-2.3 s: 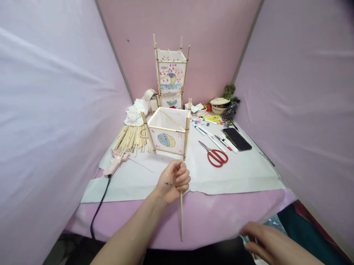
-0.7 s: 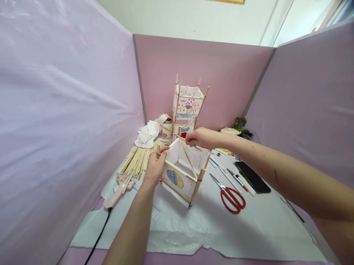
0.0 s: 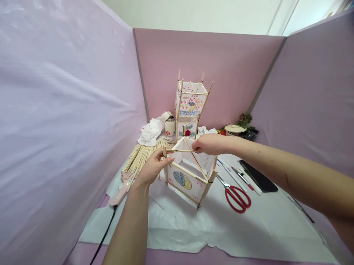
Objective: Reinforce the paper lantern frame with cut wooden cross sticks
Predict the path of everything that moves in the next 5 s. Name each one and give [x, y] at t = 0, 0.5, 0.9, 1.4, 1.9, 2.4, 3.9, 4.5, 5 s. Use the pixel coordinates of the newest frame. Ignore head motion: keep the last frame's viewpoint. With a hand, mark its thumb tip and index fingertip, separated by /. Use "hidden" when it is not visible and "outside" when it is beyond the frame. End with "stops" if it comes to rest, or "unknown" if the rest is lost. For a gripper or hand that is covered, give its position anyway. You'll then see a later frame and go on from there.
wooden cross stick: [191, 152] [190, 153] [190, 152] [189, 152] [214, 128] [221, 209] [220, 205] stops
wooden cross stick: [196, 160] [196, 160] [196, 160] [196, 160] [196, 160] [196, 160] [193, 135] [188, 149] [190, 159]
left hand: [174, 157]/[174, 152] [172, 155]/[168, 152] [171, 153]/[166, 150] [173, 153]/[169, 149] [172, 153]/[169, 150] [171, 154]/[172, 150] [167, 156]/[172, 151] [169, 156]/[172, 152] [168, 161]/[167, 156]
right hand: [202, 149]/[203, 154] [204, 151]/[202, 155] [205, 153]/[199, 151] [206, 157]/[206, 152] [216, 139]/[218, 144] [218, 220]/[222, 223] [196, 138]/[198, 143] [194, 152]/[196, 156] [195, 161]/[196, 162]

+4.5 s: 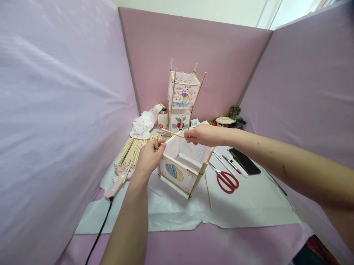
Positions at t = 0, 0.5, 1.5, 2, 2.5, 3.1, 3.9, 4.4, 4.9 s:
paper lantern with moon drawing: [184, 163] [185, 164] [185, 161] [186, 162] [188, 161] [197, 165] stops
wooden cross stick: [184, 137] [185, 147] [185, 149] [186, 149] [188, 149] [204, 146] [192, 145] [192, 146] [189, 146]
left hand: [165, 145]/[168, 143] [164, 150]/[162, 146] [163, 149]/[163, 145] [163, 149]/[164, 146] [165, 149]/[168, 143] [213, 143]/[212, 146] [216, 150]/[218, 150] [216, 149]/[219, 150] [212, 149]/[215, 152]
right hand: [189, 141]/[190, 145] [190, 149]/[190, 151] [191, 149]/[190, 152] [191, 150]/[190, 152] [194, 155]/[191, 152] [227, 146]/[221, 139] [221, 150]/[214, 146] [219, 150]/[214, 144] [218, 151]/[212, 145]

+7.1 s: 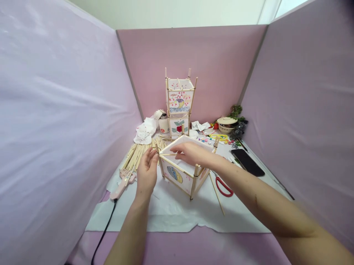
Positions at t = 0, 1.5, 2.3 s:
paper lantern with moon drawing: [185, 166] [181, 162] [180, 160]
wooden cross stick: [216, 194] [205, 151] [193, 156]
left hand: [157, 155]/[152, 147] [193, 179]/[191, 167] [197, 178]/[196, 178]

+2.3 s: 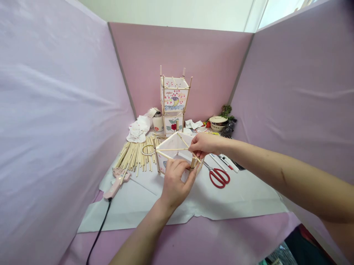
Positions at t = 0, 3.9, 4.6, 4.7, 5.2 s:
paper lantern with moon drawing: [178, 155] [185, 156] [185, 155] [185, 155] [181, 157]
wooden cross stick: [191, 150] [192, 154] [223, 183] [212, 186] [212, 186]
left hand: [195, 170]/[194, 170] [192, 167]/[190, 167] [155, 150]/[150, 147] [151, 149]/[148, 146] [163, 159]/[160, 151]
right hand: [190, 154]/[192, 153] [188, 150]/[191, 146] [223, 181]/[229, 186] [226, 172]/[229, 177] unknown

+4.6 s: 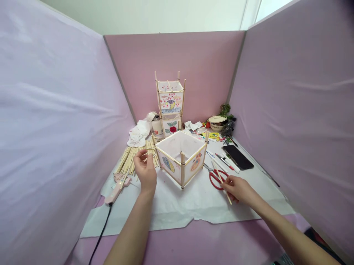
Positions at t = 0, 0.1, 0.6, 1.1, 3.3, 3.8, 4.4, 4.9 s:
wooden cross stick: [223, 184] [211, 187] stops
wooden cross stick: hidden hidden hidden [173, 151] hidden [185, 145] [184, 145] [180, 149]
left hand: [150, 154]/[146, 151] [147, 154]/[144, 151] [160, 162]/[158, 154] [160, 163]/[162, 160] [179, 169]/[184, 170] [179, 167]/[184, 168] [180, 163]/[178, 156] [165, 142]/[164, 143]
right hand: [222, 182]/[227, 187] [222, 173]/[226, 178] unknown

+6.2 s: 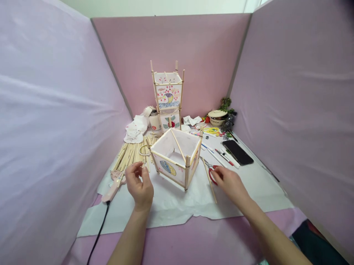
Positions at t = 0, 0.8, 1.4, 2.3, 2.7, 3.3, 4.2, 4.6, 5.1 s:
wooden cross stick: [210, 182] [213, 217] [193, 259] [191, 260] [196, 264] outside outside outside outside
red-handled scissors: [212, 172] [212, 172] [217, 176] outside outside outside outside outside outside
left hand: [145, 168]/[141, 163] [199, 197]/[201, 191] [201, 216]/[199, 201] [197, 254]/[203, 244] [199, 264]/outside outside outside outside outside
right hand: [213, 172]/[214, 177] [218, 237]/[221, 247] [223, 180]/[221, 176] outside/[230, 263] outside outside outside outside outside

